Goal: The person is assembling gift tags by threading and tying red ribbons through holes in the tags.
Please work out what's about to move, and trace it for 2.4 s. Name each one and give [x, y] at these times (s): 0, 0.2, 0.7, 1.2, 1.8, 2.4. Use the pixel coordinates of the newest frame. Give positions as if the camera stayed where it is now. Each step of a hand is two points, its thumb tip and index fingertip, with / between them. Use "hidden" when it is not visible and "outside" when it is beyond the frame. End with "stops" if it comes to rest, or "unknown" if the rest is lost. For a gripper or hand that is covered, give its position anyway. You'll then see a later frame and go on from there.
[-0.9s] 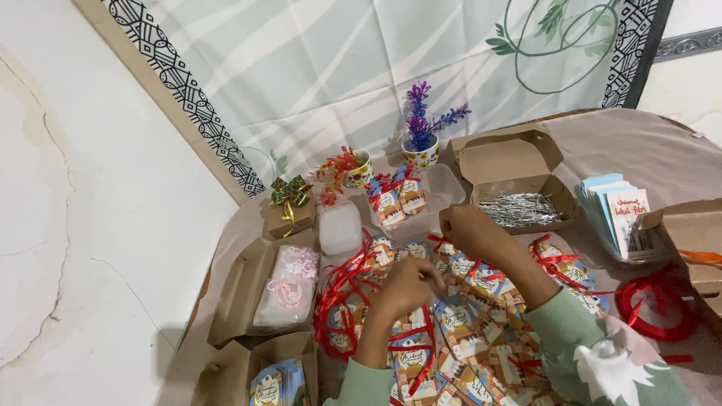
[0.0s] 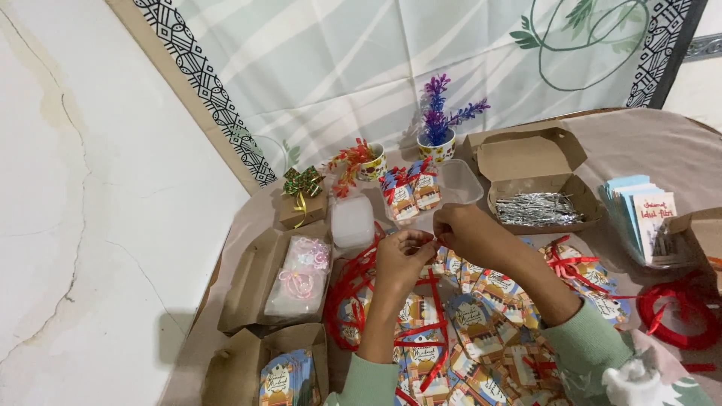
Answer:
short red ribbon bow: [432, 239] [425, 238] [413, 225] [414, 218] stops
left hand: [435, 246]/[431, 239] [436, 246]/[432, 240] [409, 234]/[407, 227] [407, 229]/[402, 220] [411, 226]/[406, 217] [418, 224]/[413, 214]
right hand: [445, 238]/[436, 238] [442, 239]/[434, 240] [447, 218]/[427, 210] [438, 206]/[427, 211] [431, 215]/[428, 211] [423, 220]/[418, 221]

